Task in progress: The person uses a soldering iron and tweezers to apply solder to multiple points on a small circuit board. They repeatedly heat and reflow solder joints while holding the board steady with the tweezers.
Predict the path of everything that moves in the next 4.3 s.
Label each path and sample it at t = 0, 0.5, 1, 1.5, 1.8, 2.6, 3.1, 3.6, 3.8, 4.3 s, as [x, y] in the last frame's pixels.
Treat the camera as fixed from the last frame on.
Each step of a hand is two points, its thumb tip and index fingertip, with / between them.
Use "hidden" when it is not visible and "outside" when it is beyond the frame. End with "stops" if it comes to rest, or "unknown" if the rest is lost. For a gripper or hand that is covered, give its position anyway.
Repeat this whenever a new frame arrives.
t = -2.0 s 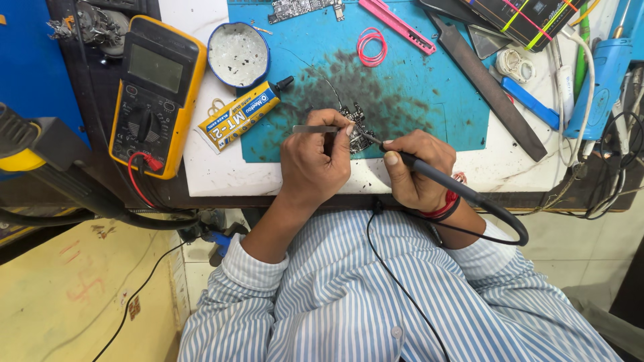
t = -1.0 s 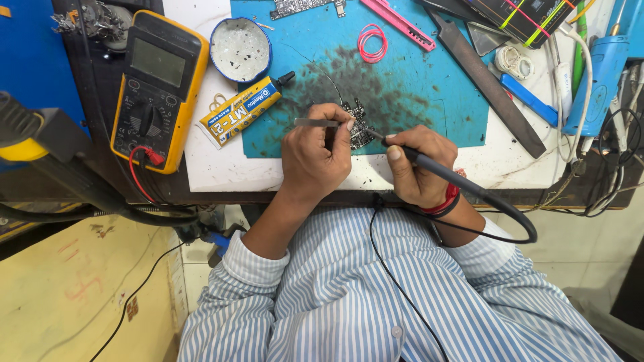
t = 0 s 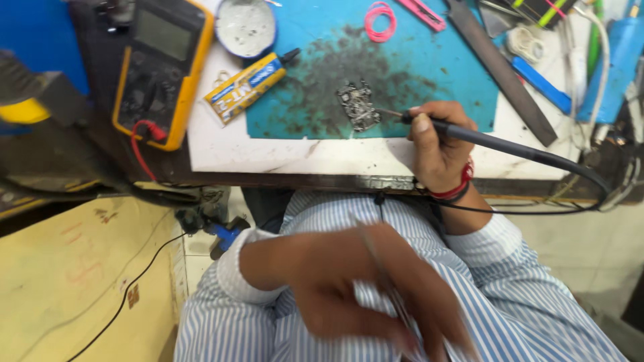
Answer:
black soldering iron: [458, 132] [457, 131] [459, 133] [457, 130] [452, 133] [447, 119] [445, 116] stops
metal tweezers: [387, 285] hidden hidden hidden [313, 141] [330, 111] stops
left hand: [387, 316]/[406, 308] outside/[428, 357] outside/[409, 356] outside [353, 135]/[363, 109] [353, 100]/[354, 102] stops
right hand: [421, 117]/[418, 110] [418, 115]/[417, 110] [419, 116]/[419, 109] [418, 114]/[417, 107] [413, 116]/[413, 108] [398, 100]/[403, 103] [396, 98]/[402, 100] stops

